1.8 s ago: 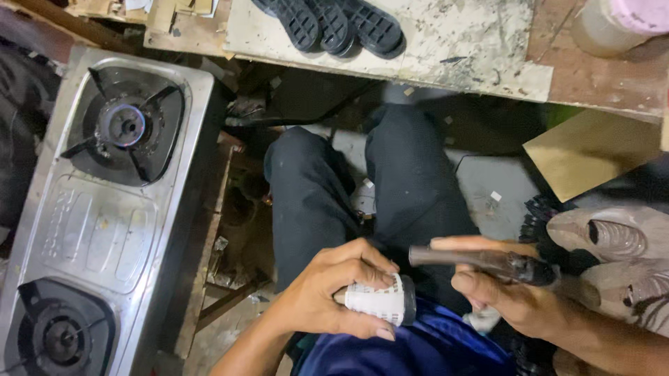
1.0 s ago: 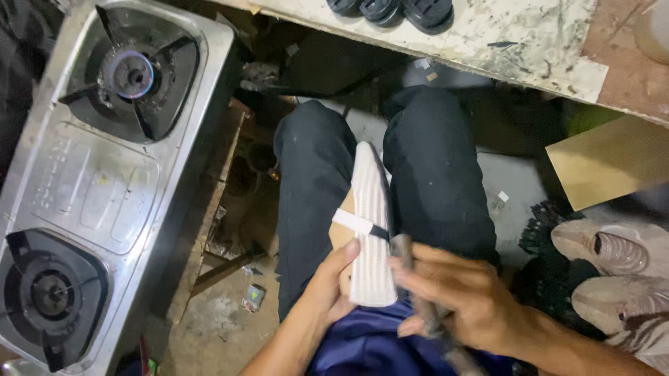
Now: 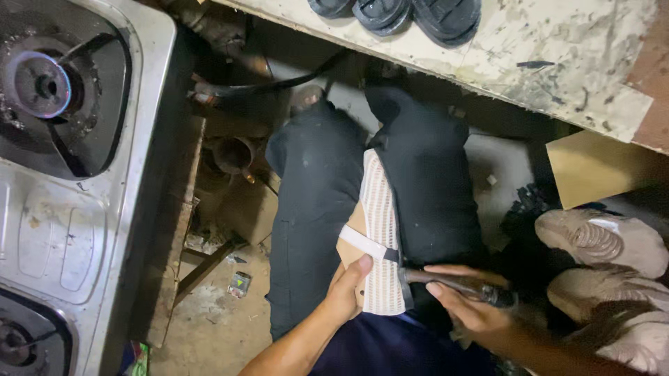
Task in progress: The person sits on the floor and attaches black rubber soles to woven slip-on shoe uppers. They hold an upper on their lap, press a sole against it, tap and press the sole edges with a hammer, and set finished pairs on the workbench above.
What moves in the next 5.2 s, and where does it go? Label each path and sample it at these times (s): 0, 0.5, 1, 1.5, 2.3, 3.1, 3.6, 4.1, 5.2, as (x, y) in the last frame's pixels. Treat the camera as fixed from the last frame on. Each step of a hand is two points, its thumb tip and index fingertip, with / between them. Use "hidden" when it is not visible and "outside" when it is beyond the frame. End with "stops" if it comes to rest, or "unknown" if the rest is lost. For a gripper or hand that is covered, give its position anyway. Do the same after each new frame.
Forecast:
hammer with white wrapped handle: (476, 292) (472, 272) (471, 279) (430, 270) (407, 199) (498, 314) (440, 229) (594, 344) (466, 226)
white woven shoe with black sole: (374, 235) (373, 237) (374, 244) (366, 211) (369, 182) (375, 182) (377, 193) (387, 180) (388, 177)
left hand: (365, 258)/(381, 241) (359, 257)/(394, 258) (365, 272)/(378, 239) (322, 275)/(304, 217) (306, 192)/(311, 168) (306, 188)/(312, 167) (316, 204)/(308, 169) (365, 220)/(348, 154) (360, 222)/(349, 155)
right hand: (435, 292)/(428, 278) (431, 267)/(429, 280) (450, 271)/(440, 265) (423, 298)/(434, 258) (409, 237)/(412, 211) (440, 287)/(446, 278) (424, 247)/(435, 226) (490, 315)/(490, 293) (456, 257)/(470, 234)

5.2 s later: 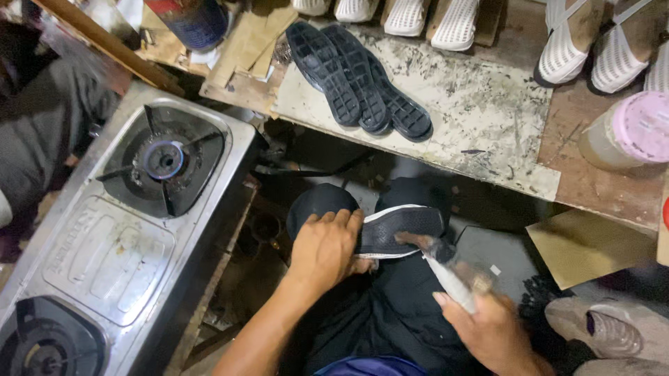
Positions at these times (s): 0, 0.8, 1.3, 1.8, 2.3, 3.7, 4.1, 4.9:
hammer with white wrapped handle: (450, 274) (424, 276) (448, 247) (537, 152) (532, 168) stops
white woven shoe with black sole: (385, 232) (382, 232) (377, 236) (384, 231) (385, 221) (380, 280) (374, 293) (368, 292)
left hand: (364, 269)/(357, 215) (365, 267)/(355, 213) (369, 268)/(356, 215) (369, 266)/(356, 213) (374, 265)/(355, 207) (329, 258)/(327, 232) (301, 245)/(318, 246) (298, 244)/(316, 245)
right hand: (445, 300)/(456, 284) (422, 291)/(432, 280) (438, 274)/(447, 267) (534, 188)/(557, 165) (459, 249)/(480, 217) (411, 321)/(424, 288) (408, 325)/(411, 293) (401, 334)/(406, 292)

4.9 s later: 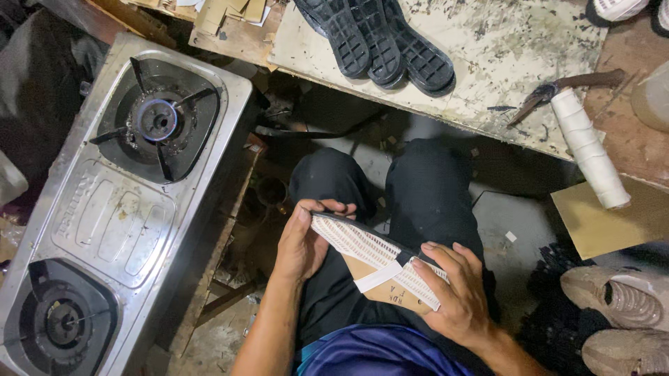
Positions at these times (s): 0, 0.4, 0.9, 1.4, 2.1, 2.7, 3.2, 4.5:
white woven shoe with black sole: (376, 261) (364, 271) (367, 273) (369, 273) (367, 273) (367, 263) (407, 251) (390, 260)
left hand: (302, 210)/(321, 211) (305, 208)/(321, 222) (322, 191)/(336, 211) (328, 187)/(341, 209) (325, 188)/(340, 208) (328, 187)/(349, 185) (358, 216)/(350, 188) (361, 221)/(346, 191)
right hand: (410, 303)/(417, 262) (406, 281)/(404, 271) (391, 277)/(390, 269) (395, 275)/(393, 267) (391, 264)/(390, 258) (372, 323)/(379, 260) (460, 271)/(410, 242) (418, 306)/(403, 241)

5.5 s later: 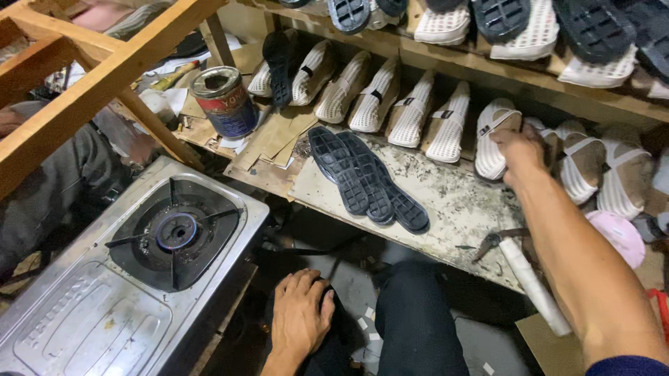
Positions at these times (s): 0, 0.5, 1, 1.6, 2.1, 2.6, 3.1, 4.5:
white woven shoe upper on last: (447, 123) (447, 123) (457, 121) (347, 304) (375, 366) (375, 368) outside outside
black rubber sole: (339, 169) (339, 169) (339, 169) (339, 169) (343, 167) (374, 176) (444, 341) outside
left hand: (330, 294)/(326, 284) (331, 294)/(326, 284) (330, 293)/(325, 282) (331, 303)/(325, 274) (364, 349)/(359, 315) (345, 332)/(355, 308) (341, 338)/(355, 323) outside/(363, 353)
right hand: (490, 124)/(501, 109) (482, 120)/(504, 86) (455, 119)/(471, 103) (400, 359)/(375, 329) (356, 228)/(354, 204) (407, 194)/(403, 178) (489, 374)/(484, 362) outside

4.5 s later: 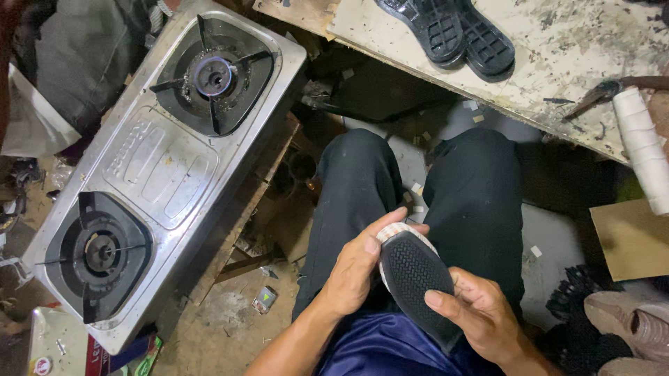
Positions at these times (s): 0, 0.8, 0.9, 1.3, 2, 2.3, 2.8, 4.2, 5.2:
white woven shoe upper on last: (395, 242) (400, 273) (400, 272) (395, 288) (402, 303) (403, 302) (431, 224) (424, 235) (419, 246)
black rubber sole: (420, 287) (401, 308) (397, 306) (382, 317) (398, 328) (401, 327) (438, 263) (435, 243) (437, 287)
left hand: (372, 239)/(403, 211) (378, 265)/(388, 251) (379, 269)/(388, 257) (358, 289)/(358, 282) (380, 320)/(378, 293) (388, 319)/(382, 296) (410, 278)/(399, 252) (438, 219)/(426, 196) (430, 275)/(417, 236)
right hand: (433, 295)/(421, 292) (409, 317)/(403, 312) (407, 319)/(401, 314) (400, 333)/(411, 334) (411, 334)/(421, 325) (410, 326)/(420, 323) (459, 264)/(472, 226) (446, 250)/(457, 234) (441, 294)/(453, 275)

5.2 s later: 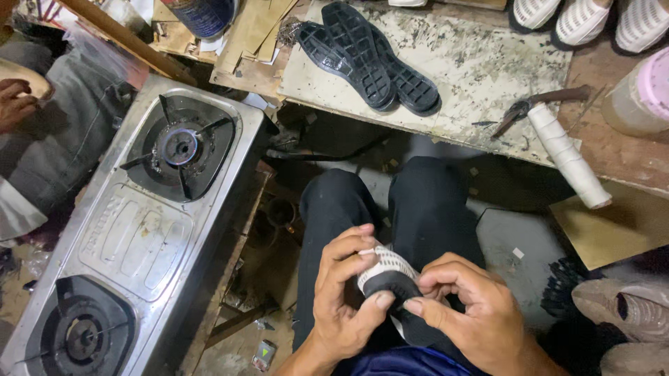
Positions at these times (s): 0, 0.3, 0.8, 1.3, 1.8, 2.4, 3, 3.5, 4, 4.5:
white woven shoe upper on last: (385, 267) (381, 296) (371, 310) (371, 320) (365, 350) (394, 356) (397, 365) (406, 287) (389, 289) (375, 314)
black rubber sole: (402, 303) (379, 316) (369, 332) (367, 344) (380, 365) (416, 365) outside (374, 292) (372, 317) (370, 340)
left hand: (392, 293)/(374, 259) (370, 314)/(362, 291) (360, 341)/(356, 309) (355, 354)/(348, 330) outside/(342, 361) outside/(398, 336) outside/(392, 344) (347, 283)/(354, 229) (366, 259)/(349, 218) (329, 321)/(339, 296)
right hand: (414, 309)/(421, 289) (391, 329)/(398, 308) (389, 344)/(403, 335) (389, 347)/(409, 334) (396, 364)/(401, 325) (402, 371)/(407, 341) (427, 373)/(421, 347) (433, 333)/(390, 290) (395, 334)/(407, 295) (420, 327)/(417, 290)

